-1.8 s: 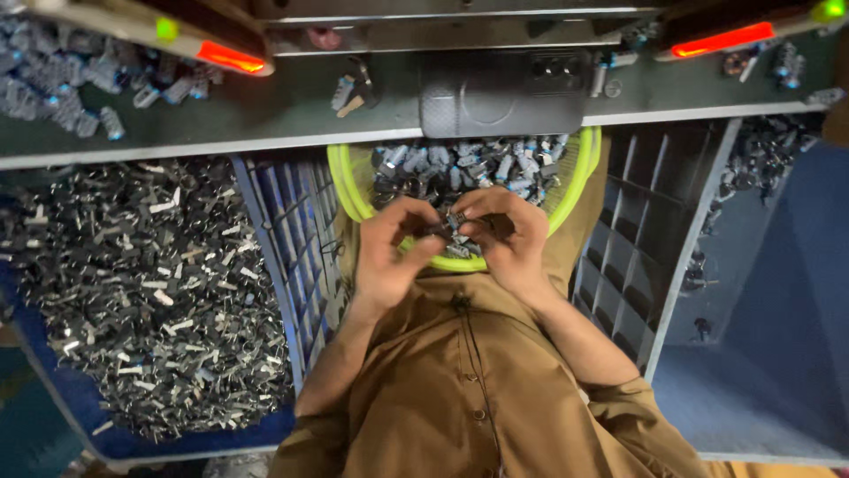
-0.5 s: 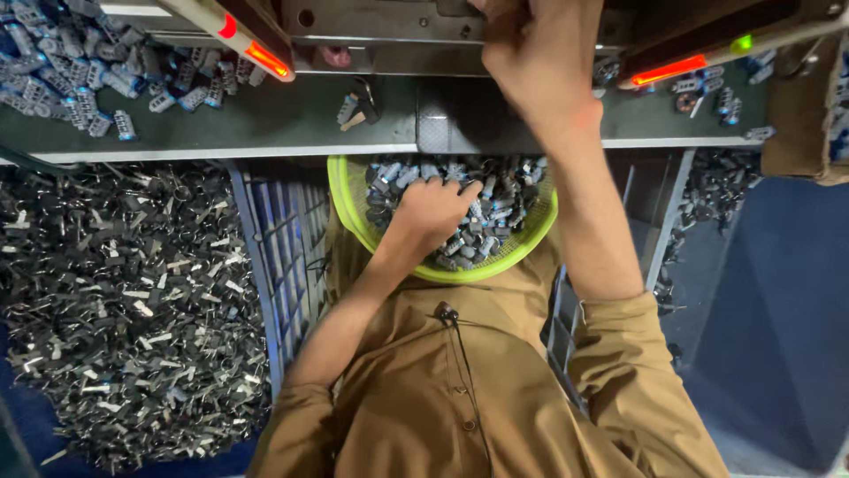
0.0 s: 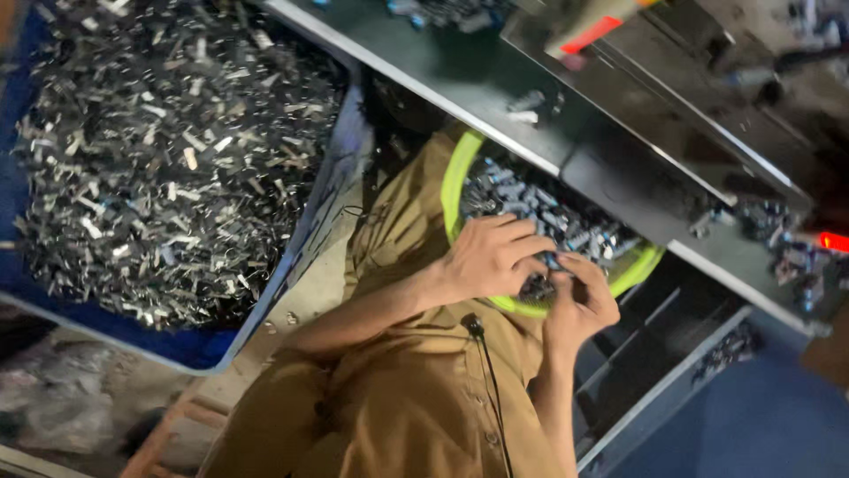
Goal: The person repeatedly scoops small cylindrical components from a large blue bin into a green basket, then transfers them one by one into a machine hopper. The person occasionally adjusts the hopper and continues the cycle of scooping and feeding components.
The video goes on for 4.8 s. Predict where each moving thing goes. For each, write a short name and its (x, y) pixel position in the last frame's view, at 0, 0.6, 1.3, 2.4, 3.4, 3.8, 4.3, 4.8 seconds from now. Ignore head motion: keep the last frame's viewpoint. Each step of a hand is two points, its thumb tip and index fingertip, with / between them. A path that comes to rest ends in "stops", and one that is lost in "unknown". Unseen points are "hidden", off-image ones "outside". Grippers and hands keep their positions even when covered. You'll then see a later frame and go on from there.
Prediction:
grey lock cylinder with blue cap: (552, 260) (564, 238) hidden hidden hidden hidden hidden hidden
grey lock cylinder with blue cap: hidden hidden hidden hidden hidden hidden (513, 256) (556, 246)
left hand: (541, 265)/(548, 247) (521, 265)/(521, 251) (547, 265)/(533, 256) (503, 231)/(502, 223) (486, 224)/(490, 214) (527, 238)/(561, 214) (514, 248)/(531, 235) (529, 259)/(531, 249)
right hand: (556, 263)/(564, 257) (578, 246)/(596, 245) outside (518, 241)/(539, 230) (593, 245)/(630, 202) (569, 274)/(570, 268) (544, 267)/(547, 258) (565, 251)/(590, 247)

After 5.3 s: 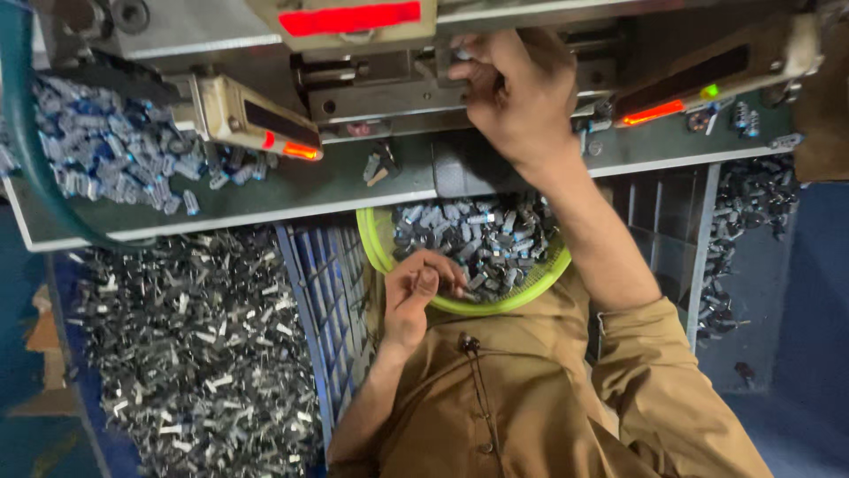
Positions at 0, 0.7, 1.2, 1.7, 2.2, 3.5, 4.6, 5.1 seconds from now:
grey lock cylinder with blue cap: hidden hidden (503, 198) (487, 137) (467, 63) hidden hidden hidden
grey lock cylinder with blue cap: hidden hidden hidden hidden hidden hidden (488, 258) (517, 192)
black-headed keys on a ring: hidden (436, 267) (226, 326) hidden hidden hidden hidden hidden
left hand: (428, 272)/(448, 277) (454, 267)/(453, 253) (287, 278)/(333, 261) (363, 281)/(394, 269) (423, 279)/(435, 269) (432, 269)/(430, 259) (463, 280)/(464, 264) (366, 309)/(378, 297)
right hand: (478, 55)/(465, 42) (480, 274)/(462, 265) (497, 195)/(528, 180) (478, 54)/(466, 50) (491, 240)/(481, 213) (518, 182)/(558, 167) (492, 264)/(498, 251) (505, 184)/(542, 179)

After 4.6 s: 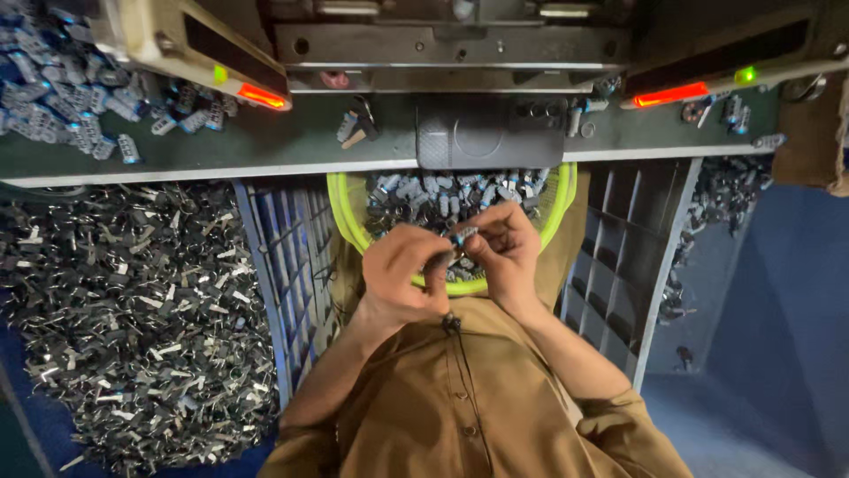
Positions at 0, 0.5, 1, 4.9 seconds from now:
grey lock cylinder with blue cap: (466, 235) (505, 167) hidden hidden
left hand: (438, 257)/(440, 239) (332, 282)/(346, 270) (481, 233)/(472, 221) (425, 189)/(425, 171)
right hand: (468, 241)/(475, 228) (493, 158)/(533, 156) unknown

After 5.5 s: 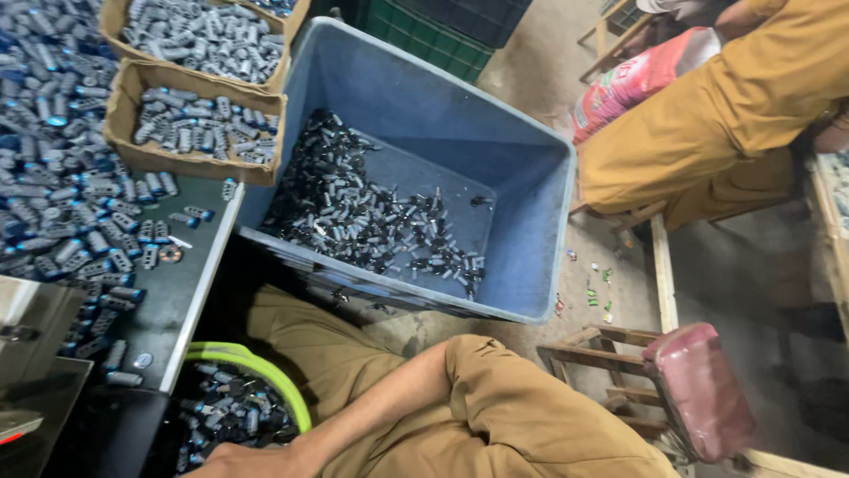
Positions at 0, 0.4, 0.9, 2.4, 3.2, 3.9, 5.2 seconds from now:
grey lock cylinder with blue cap: hidden (175, 453) outside hidden hidden hidden hidden
left hand: (215, 453)/(190, 452) outside outside outside outside outside outside
right hand: outside (188, 459)/(176, 452) outside outside outside outside outside

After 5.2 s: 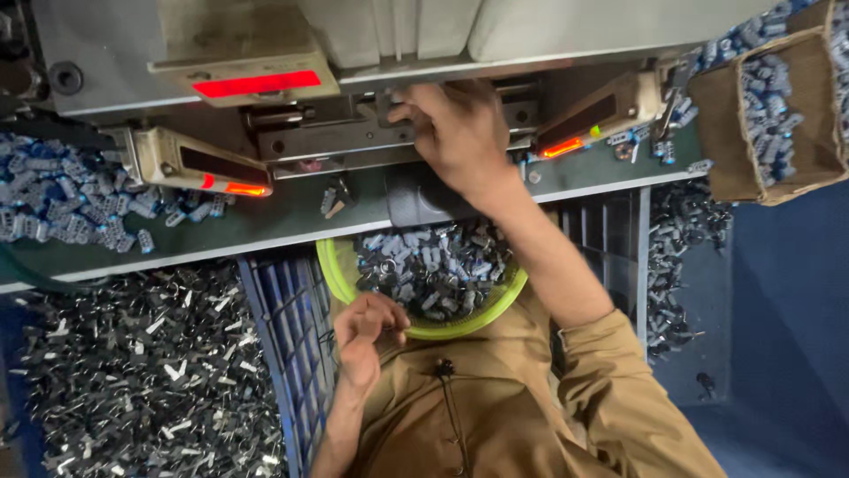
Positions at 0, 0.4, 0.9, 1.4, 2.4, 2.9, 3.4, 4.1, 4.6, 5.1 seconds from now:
grey lock cylinder with blue cap: hidden hidden (431, 290) (447, 142) (430, 92) hidden hidden hidden hidden hidden
grey lock cylinder with blue cap: hidden hidden hidden hidden (438, 271) (460, 273) (699, 229) hidden hidden hidden
grey lock cylinder with blue cap: hidden hidden hidden hidden hidden hidden hidden hidden (469, 290) (447, 292)
left hand: (372, 309)/(388, 318) (370, 307)/(377, 310) (407, 300)/(401, 293) (306, 321)/(361, 327) (335, 323)/(343, 316) (410, 311)/(404, 308) (422, 279)/(413, 280) (423, 303)/(405, 297) (448, 307)/(439, 294) (430, 304)/(431, 298)
right hand: (420, 110)/(404, 92) (409, 302)/(391, 266) (433, 292)/(441, 273) (434, 151)/(445, 142) (432, 274)/(427, 260) (459, 275)/(459, 264) (683, 208)/(684, 193) (510, 299)/(509, 265) (480, 289)/(488, 275) (459, 295)/(468, 278)

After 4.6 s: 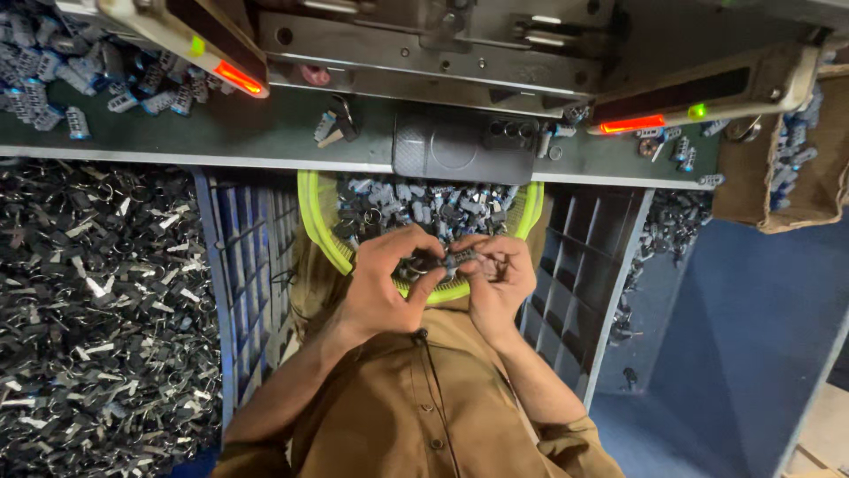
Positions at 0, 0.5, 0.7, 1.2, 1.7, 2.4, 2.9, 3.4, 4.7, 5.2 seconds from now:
grey lock cylinder with blue cap: (460, 258) (436, 254) (442, 222) (450, 9) hidden hidden hidden hidden hidden hidden
grey lock cylinder with blue cap: hidden hidden hidden hidden (417, 254) (427, 232) (458, 7) (400, 8) hidden hidden
black-headed keys on a ring: (427, 260) (410, 253) (392, 254) hidden hidden hidden hidden hidden hidden hidden
black-headed keys on a ring: hidden hidden hidden hidden (385, 249) (362, 275) hidden hidden hidden hidden
left hand: (438, 272)/(433, 256) (420, 265)/(423, 259) (399, 288)/(405, 266) (339, 258)/(359, 264) (387, 263)/(374, 245) (360, 288)/(356, 271) (362, 167)/(365, 161) outside (373, 50)/(397, 60) (378, 95)/(384, 91)
right hand: (467, 258)/(481, 246) (445, 260)/(456, 244) (441, 228)/(463, 216) outside (416, 249)/(415, 249) (414, 235)/(431, 218) (478, 9)/outside (456, 230)/(451, 224) (440, 254)/(427, 248) (439, 253)/(427, 250)

